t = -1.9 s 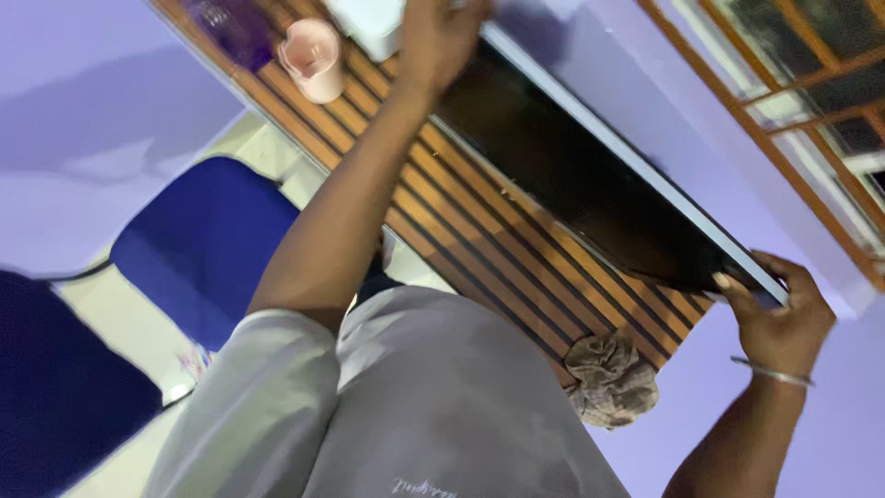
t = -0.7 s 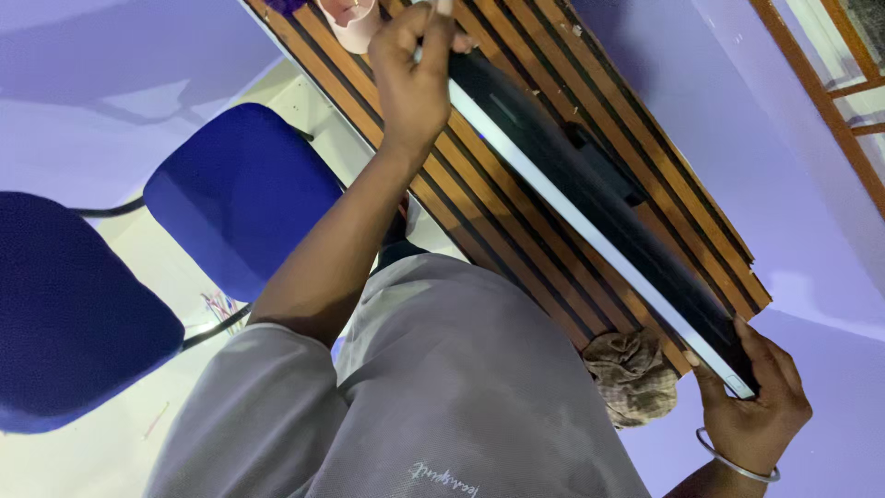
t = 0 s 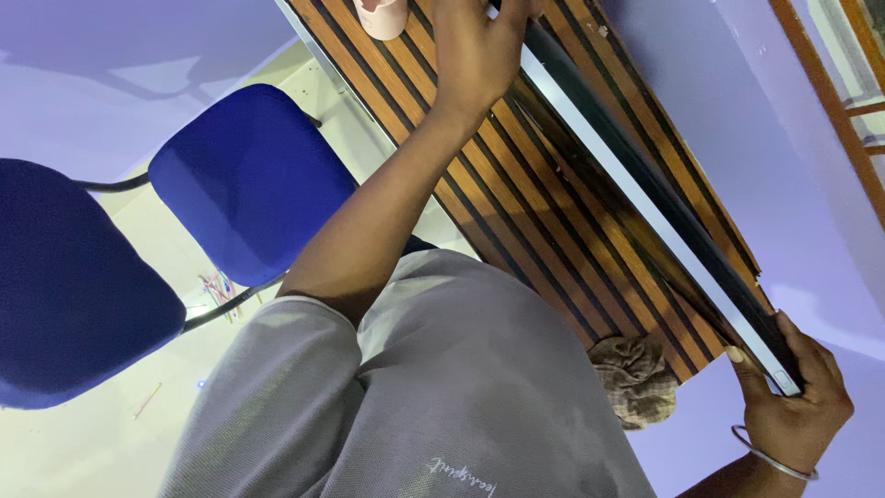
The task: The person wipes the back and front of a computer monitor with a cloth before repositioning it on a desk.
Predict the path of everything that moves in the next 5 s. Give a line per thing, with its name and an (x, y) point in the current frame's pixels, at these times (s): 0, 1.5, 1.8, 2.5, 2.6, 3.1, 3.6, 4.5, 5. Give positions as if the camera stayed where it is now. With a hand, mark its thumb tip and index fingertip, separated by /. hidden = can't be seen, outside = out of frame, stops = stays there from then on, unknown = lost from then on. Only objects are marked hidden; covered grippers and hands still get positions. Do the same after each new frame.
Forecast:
black monitor with silver edge: (636, 208) (691, 162) (693, 170) (661, 196) (663, 200) (654, 200) (623, 215) (668, 272) (623, 236)
right hand: (727, 350)/(777, 325) (804, 307)/(852, 295) (793, 311)/(875, 295) (804, 365)/(804, 327) (803, 367)/(800, 329) (799, 395)/(782, 356) (721, 366)/(745, 349) (688, 352)/(714, 339) (586, 346)/(624, 341)

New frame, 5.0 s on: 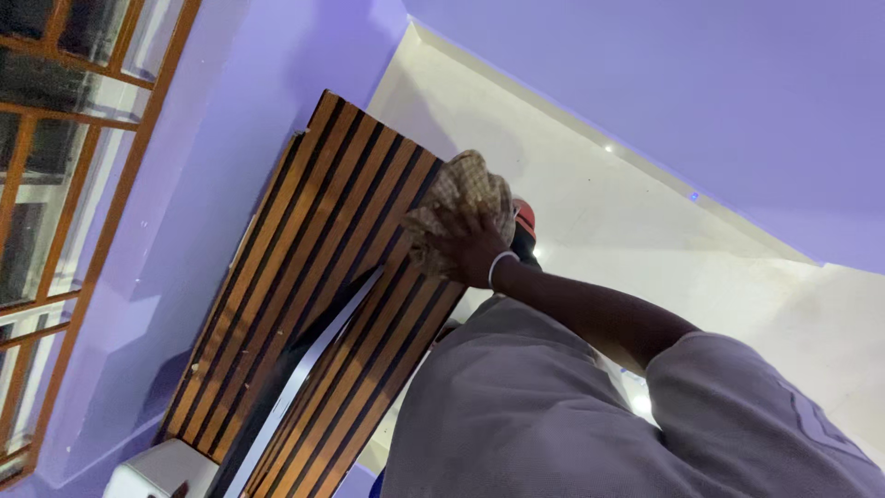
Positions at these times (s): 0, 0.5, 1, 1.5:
black monitor with silver edge: (293, 380) (288, 426) (241, 466) (287, 456)
brown checked cloth: (459, 208) (458, 200) (446, 216) (390, 219)
left hand: (178, 452)/(156, 445) outside outside outside
right hand: (442, 274)/(424, 233) (463, 244)/(443, 231) (455, 215)/(435, 206) (411, 216)/(381, 214)

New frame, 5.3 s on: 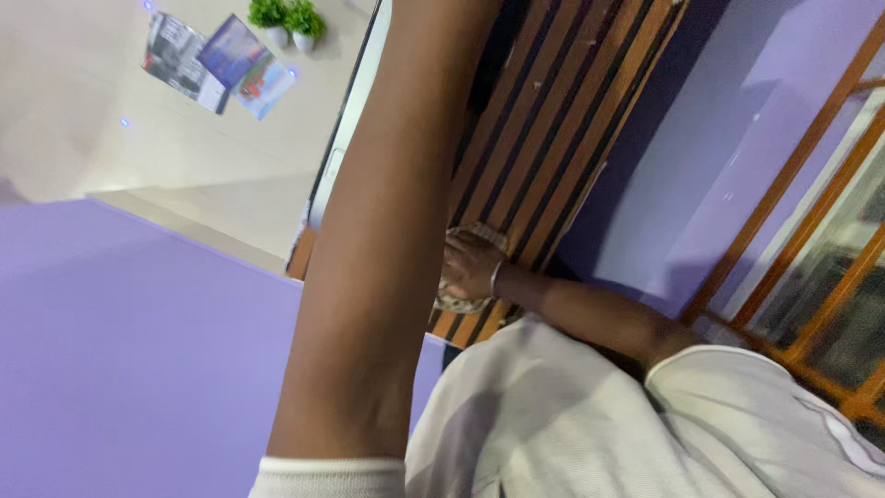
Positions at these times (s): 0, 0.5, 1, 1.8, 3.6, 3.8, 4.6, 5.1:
black monitor with silver edge: hidden hidden (482, 46) outside (448, 117) outside outside outside
brown checked cloth: (470, 263) (476, 265) (462, 253) (489, 115) hidden (456, 53) (487, 69) (494, 55)
right hand: (446, 292)/(419, 253) (463, 282)/(436, 265) (466, 268)/(439, 243) (416, 224)/(422, 159) unknown

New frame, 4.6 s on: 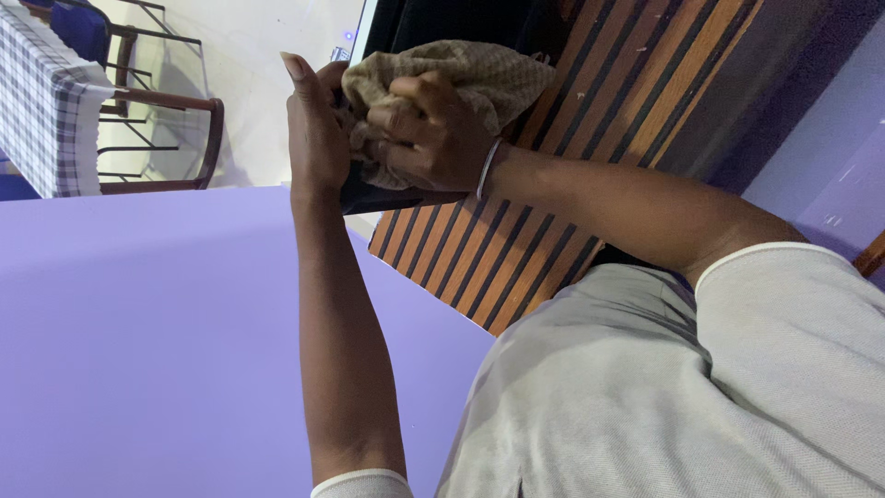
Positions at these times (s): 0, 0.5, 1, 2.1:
black monitor with silver edge: (449, 28) (447, 22) (404, 169) (416, 143)
brown checked cloth: (440, 97) (441, 87) (437, 74) (416, 59)
left hand: (288, 66)/(359, 108) (290, 62)/(351, 112) (301, 59)/(371, 94) (303, 57)/(348, 110)
right hand: (376, 157)/(375, 149) (390, 132)/(386, 120) (401, 111)/(397, 102) (420, 65)/(407, 54)

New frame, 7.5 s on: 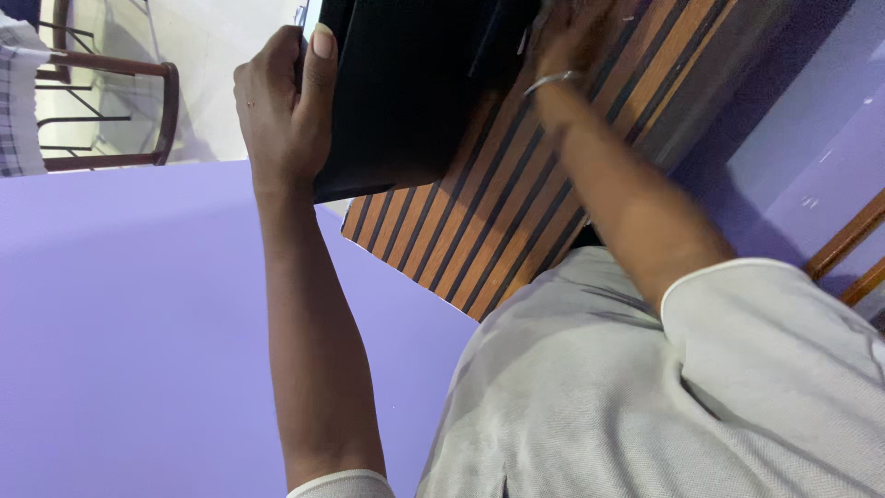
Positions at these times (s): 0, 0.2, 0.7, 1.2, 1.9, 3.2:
black monitor with silver edge: (415, 76) (410, 78) (407, 88) (405, 97) (390, 101) (398, 104)
brown checked cloth: (542, 28) (510, 103) (505, 118) (357, 219) (347, 193) (465, 160)
left hand: (322, 36)/(316, 87) (320, 29)/(312, 84) (339, 31)/(323, 80) (323, 35)/(316, 58) (292, 49)/(308, 57) (300, 40)/(319, 77)
right hand: (544, 25)/(551, 20) (500, 88)/(526, 66) (475, 119)/(484, 117) (342, 226)/(356, 192) (357, 225)/(348, 199) (501, 122)/(501, 87)

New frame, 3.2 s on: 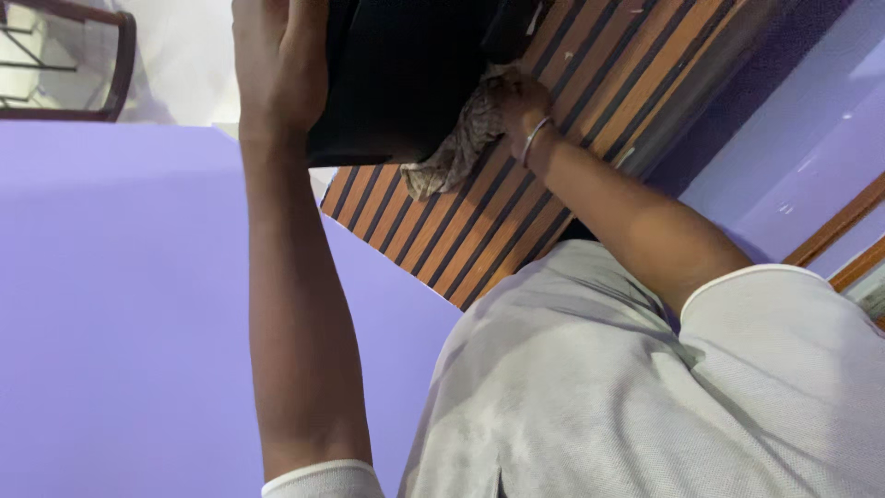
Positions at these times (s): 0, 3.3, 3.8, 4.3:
black monitor with silver edge: (408, 66) hidden (417, 90) (458, 33)

